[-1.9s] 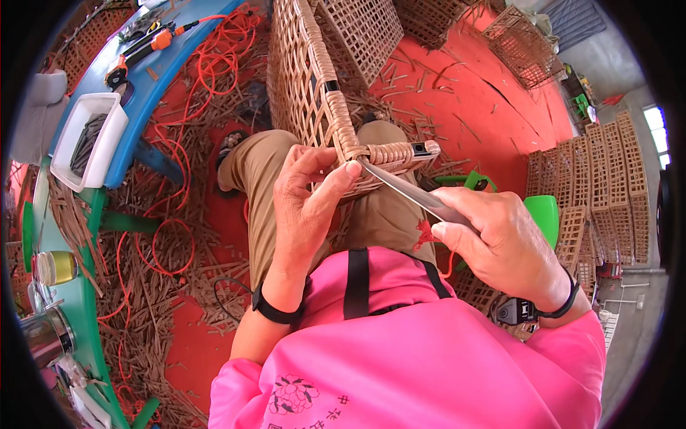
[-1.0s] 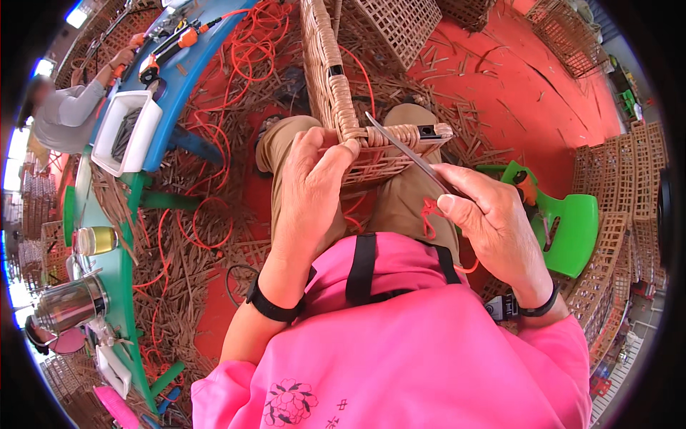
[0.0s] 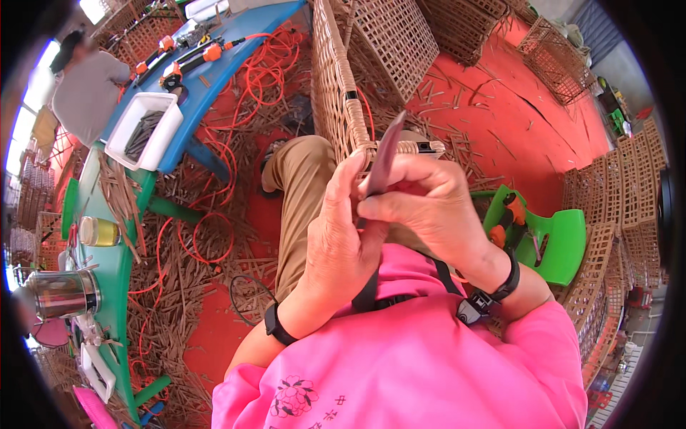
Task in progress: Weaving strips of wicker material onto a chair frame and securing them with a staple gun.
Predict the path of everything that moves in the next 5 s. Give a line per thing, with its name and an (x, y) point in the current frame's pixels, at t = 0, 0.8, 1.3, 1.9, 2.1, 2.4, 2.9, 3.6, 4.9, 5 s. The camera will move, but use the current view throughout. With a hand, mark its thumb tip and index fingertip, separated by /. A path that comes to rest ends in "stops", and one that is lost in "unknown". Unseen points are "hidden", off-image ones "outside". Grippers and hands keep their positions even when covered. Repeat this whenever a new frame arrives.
flat metal weaving blade with red cord: (379, 172) (322, 219) (319, 221) (328, 213) (329, 211) (340, 207) (328, 219) (321, 205) (328, 200) (331, 206)
left hand: (383, 212)/(351, 149) (316, 242)/(311, 201) (319, 238)/(318, 199) (320, 210)/(335, 188) (319, 196)/(342, 181) (341, 184)/(358, 176) (332, 233)/(326, 192) (331, 212)/(330, 178) (340, 194)/(344, 166) (343, 207)/(339, 170)
right hand: (368, 211)/(364, 191) (393, 166)/(399, 147) stops

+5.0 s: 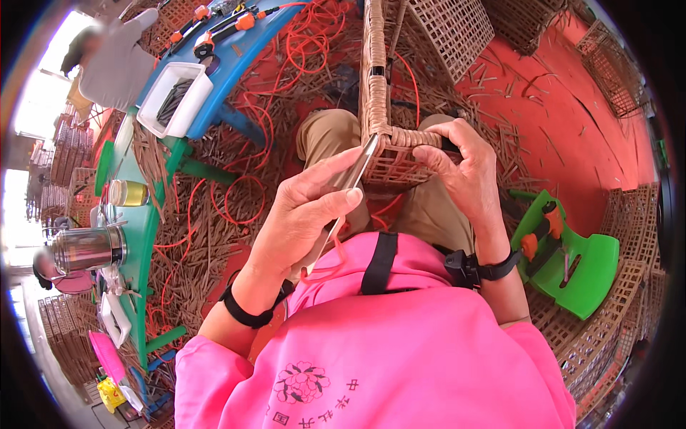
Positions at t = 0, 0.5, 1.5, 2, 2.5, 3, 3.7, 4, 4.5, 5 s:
flat metal weaving blade with red cord: (342, 193) (329, 181) (303, 158) (320, 201) (334, 218) (343, 214) (387, 189) (482, 160) (441, 181) (443, 163)
woven wicker chair frame: (378, 84) (378, 81) (367, 82) (363, 86) (365, 86) (370, 85) (369, 85) (369, 85) (363, 83) (363, 82)
left hand: (353, 196)/(357, 154) (332, 172)/(357, 150) (344, 126)/(315, 161) (340, 181)/(353, 171) (347, 227)/(349, 180) (357, 217)/(358, 174) (385, 201)/(380, 184) (370, 157)/(357, 148) (384, 139)/(369, 123) (386, 133)/(370, 112)
right hand: (416, 152)/(432, 136) (394, 147)/(413, 125) (380, 135)/(402, 131) (374, 135)/(400, 135) (381, 143)/(402, 140) (385, 140)/(404, 142) (391, 185)/(383, 184) (489, 147)/(458, 142) (425, 196)/(428, 158) (436, 179)/(439, 149)

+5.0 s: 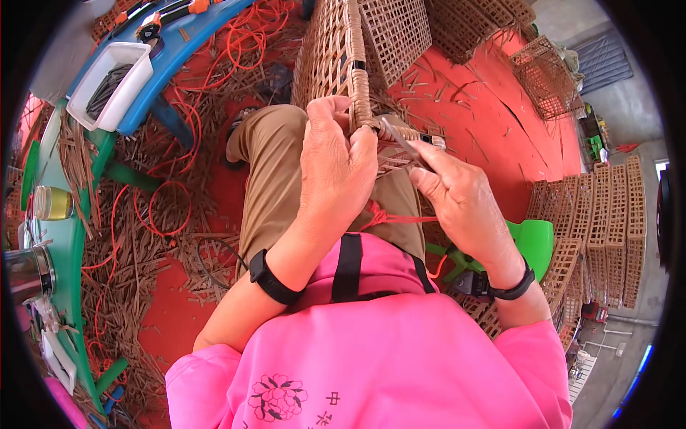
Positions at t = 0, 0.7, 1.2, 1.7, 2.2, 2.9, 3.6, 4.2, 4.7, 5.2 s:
flat metal weaving blade with red cord: (419, 160) (415, 173) (420, 158) (413, 143) (412, 144) (422, 154) (419, 165) (408, 189) (422, 168) (421, 170)
woven wicker chair frame: (342, 75) (344, 73) (342, 74) (331, 76) (342, 75) (353, 82) (354, 78) (360, 78) (358, 76) (352, 75)
left hand: (358, 129)/(340, 107) (361, 130)/(348, 110) (363, 129)/(349, 112) (357, 133)/(344, 110) (355, 129)/(343, 108) (349, 119)/(343, 104) (354, 130)/(348, 110) (354, 128)/(341, 109) (343, 119)/(334, 100) (362, 139)/(339, 105)
right hand: (414, 176)/(413, 147) (412, 175)/(400, 147) (422, 162)/(408, 140) (415, 149)/(399, 135) (415, 149)/(390, 140) (421, 158)/(410, 135) (414, 178)/(405, 160) (401, 198)/(388, 170) (426, 180)/(406, 163) (416, 177)/(410, 147)

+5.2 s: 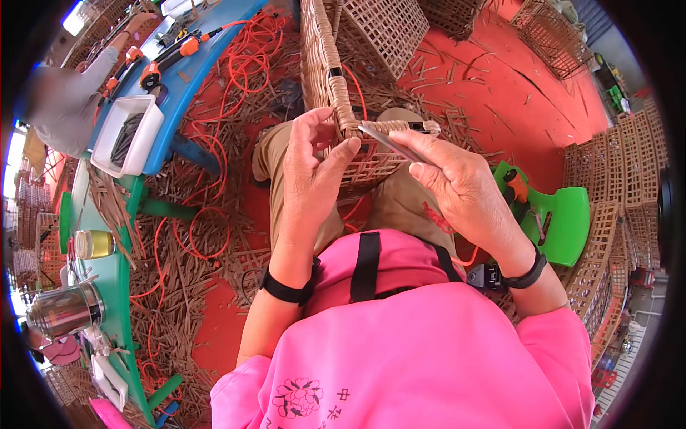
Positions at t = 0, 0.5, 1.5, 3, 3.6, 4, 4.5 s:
flat metal weaving blade with red cord: (416, 159) (420, 147) (399, 146) (408, 177) (404, 159) (406, 155) (403, 160)
woven wicker chair frame: (330, 84) (325, 83) (316, 87) (334, 86) (329, 83) (324, 83) (323, 82)
left hand: (356, 141)/(330, 114) (363, 144)/(335, 117) (351, 124)/(335, 109) (334, 135)/(324, 112) (342, 125)/(335, 111) stops
right hand: (413, 167)/(401, 138) (420, 154)/(397, 131) (400, 148)/(385, 121) (402, 189)/(387, 167) (395, 167)/(392, 139) (399, 164)/(397, 135) (399, 163)/(390, 138)

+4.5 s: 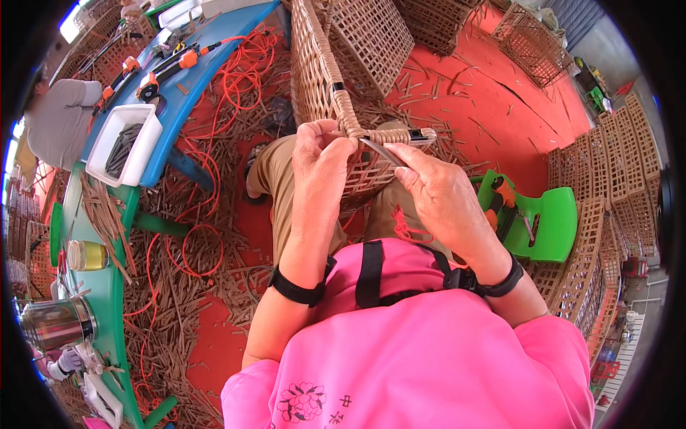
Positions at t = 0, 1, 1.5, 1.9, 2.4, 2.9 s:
flat metal weaving blade with red cord: (405, 167) (411, 156) (408, 117) (403, 120) (402, 144) (389, 154)
right hand: (402, 169)/(392, 147) (410, 160)/(398, 143) (401, 127)/(399, 129) (402, 131)/(410, 134) (391, 147)/(397, 145) (381, 157)/(385, 147)

